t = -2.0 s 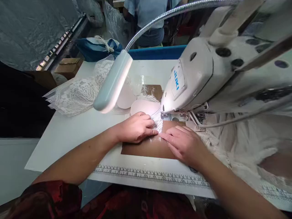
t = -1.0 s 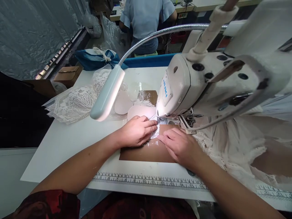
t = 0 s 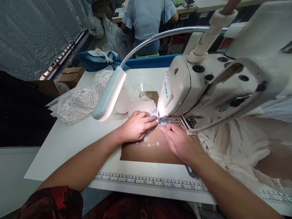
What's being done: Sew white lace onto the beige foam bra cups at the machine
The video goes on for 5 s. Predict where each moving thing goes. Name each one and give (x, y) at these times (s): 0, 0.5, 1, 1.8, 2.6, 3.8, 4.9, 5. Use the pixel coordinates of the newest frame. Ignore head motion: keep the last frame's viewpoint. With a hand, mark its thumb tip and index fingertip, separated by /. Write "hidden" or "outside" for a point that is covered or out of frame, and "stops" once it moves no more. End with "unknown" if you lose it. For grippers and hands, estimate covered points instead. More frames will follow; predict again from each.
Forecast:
beige foam bra cup with white lace: (143, 110) (142, 111) (144, 125) (145, 126) (144, 119) (143, 112) (140, 148) (141, 144)
small dark metal thread snips: (190, 170) (190, 170) (190, 170) (190, 170) (190, 170) (190, 170) (179, 147) (180, 149)
left hand: (150, 128)/(159, 123) (150, 129)/(154, 121) (153, 136)/(157, 130) (156, 137)/(159, 130) (155, 132)/(158, 126) (148, 122)/(152, 115) (140, 137)/(142, 119) (139, 135)/(139, 115)
right hand: (169, 133)/(160, 127) (169, 133)/(161, 127) (171, 136)/(163, 134) (169, 145)/(164, 147) (168, 139)/(161, 134) (166, 135)/(159, 128) (182, 149)/(178, 146) (184, 152)/(177, 144)

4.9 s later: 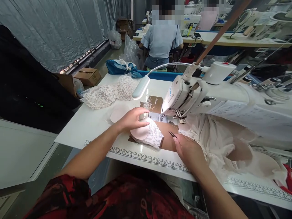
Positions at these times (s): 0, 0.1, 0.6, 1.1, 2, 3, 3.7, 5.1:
beige foam bra cup with white lace: (146, 132) (146, 132) (147, 137) (148, 141) (148, 144) (151, 138) (151, 140) (151, 143)
small dark metal thread snips: (174, 136) (175, 136) (159, 124) (160, 128) (158, 129) (164, 128) (163, 126) (165, 125)
left hand: (148, 123)/(150, 113) (146, 123)/(148, 111) (152, 126)/(151, 127) (156, 129)/(157, 132) (157, 133)/(144, 133) (151, 123)/(151, 120) (154, 128)/(152, 131) (159, 133)/(157, 129)
right hand: (176, 138)/(173, 138) (177, 139)/(173, 135) (163, 129)/(157, 124) (158, 130)/(155, 127) (158, 131)/(155, 132) (157, 131)/(156, 133) (159, 130)/(158, 133) (161, 128)/(157, 133)

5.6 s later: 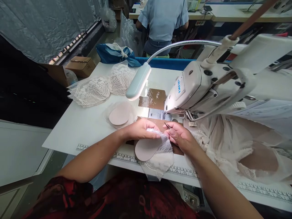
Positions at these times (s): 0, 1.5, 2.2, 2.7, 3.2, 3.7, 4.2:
beige foam bra cup with white lace: (151, 148) (150, 152) (153, 152) (153, 152) (154, 153) (156, 154) (155, 157)
small dark metal thread snips: (168, 127) (163, 134) (164, 135) (164, 136) (161, 135) (168, 136) (163, 135)
left hand: (162, 137)/(161, 137) (163, 139)/(158, 139) (160, 137)/(151, 139) (161, 139)/(151, 140) (160, 138)/(156, 139) (155, 141)/(153, 140) (159, 140)/(157, 139)
right hand: (168, 129)/(163, 129) (159, 136)/(157, 131) (161, 137)/(158, 135) (161, 137)/(158, 136) (156, 137)/(154, 129) (161, 137)/(159, 140) (164, 139)/(158, 132)

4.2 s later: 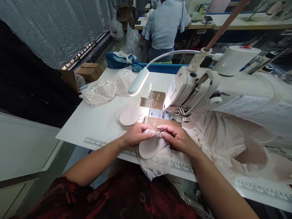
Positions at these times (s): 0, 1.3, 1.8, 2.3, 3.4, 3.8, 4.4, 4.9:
beige foam bra cup with white lace: (153, 149) (161, 150) (157, 148) (158, 146) (158, 145) (159, 145) (158, 145) (159, 147)
beige foam bra cup with white lace: (129, 116) (135, 129) (136, 133) (139, 133) (140, 139) stops
small dark metal thread snips: (161, 131) (167, 139) (157, 125) (159, 123) (153, 125) (154, 125) (152, 124) (156, 125)
left hand: (156, 134)/(156, 135) (141, 118)/(141, 118) (140, 120)/(146, 116) (150, 130)/(151, 116) (152, 128)/(149, 130) (151, 127)/(149, 128) (152, 129)/(145, 130) (148, 127)/(146, 128)
right hand: (162, 133)/(157, 128) (170, 140)/(167, 143) (150, 126)/(156, 131) (153, 125)/(155, 130) (152, 127)/(151, 126) (153, 126)/(154, 127) (151, 124)/(152, 127) (151, 127)/(151, 126)

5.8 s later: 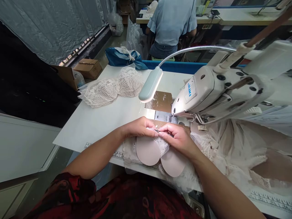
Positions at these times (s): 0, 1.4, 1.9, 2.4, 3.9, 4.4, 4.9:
small dark metal thread snips: (162, 132) (162, 130) (161, 129) (165, 130) (161, 128) (167, 128) (166, 127)
left hand: (161, 136)/(153, 136) (161, 132)/(159, 132) (162, 134)/(159, 134) (156, 132)/(152, 133) (162, 135)/(158, 137) (149, 125)/(147, 126) (160, 133)/(157, 133)
right hand: (159, 132)/(158, 133) (164, 132)/(160, 129) (161, 131)/(160, 130) (159, 133)/(160, 134) (161, 130)/(160, 129) (161, 131)/(162, 134) (165, 128)/(162, 126)

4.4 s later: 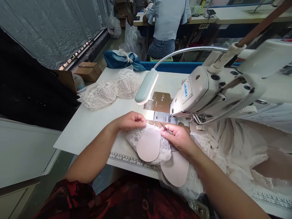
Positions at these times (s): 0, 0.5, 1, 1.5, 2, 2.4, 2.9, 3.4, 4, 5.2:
beige foam bra cup with white lace: (175, 169) (175, 169) (175, 169) (175, 169) (175, 169) (175, 169) (175, 169) (176, 179) (104, 185) hidden
beige foam bra cup with white lace: (149, 146) (149, 147) (148, 149) (148, 150) (148, 152) (149, 151) (151, 148) (150, 150) (118, 143) hidden
small dark metal thread snips: (166, 129) (165, 128) (160, 133) (160, 134) (159, 134) (163, 133) (166, 132) (187, 148) (160, 147) hidden
left hand: (148, 126)/(146, 128) (159, 134)/(156, 134) (160, 136)/(155, 138) (161, 137)/(150, 138) (161, 140)/(149, 139) (155, 140)/(158, 136) (146, 127)/(142, 128) (149, 147)/(152, 135) (109, 140)/(116, 139) (185, 212)/(197, 197)
right hand: (160, 132)/(161, 135) (164, 128)/(161, 127) (161, 135)/(158, 134) (160, 135)/(159, 136) (158, 135)/(158, 136) (158, 136)/(156, 132) (161, 135)/(162, 137) (178, 151)/(179, 142) (153, 150)/(144, 136) (258, 188)/(255, 178)

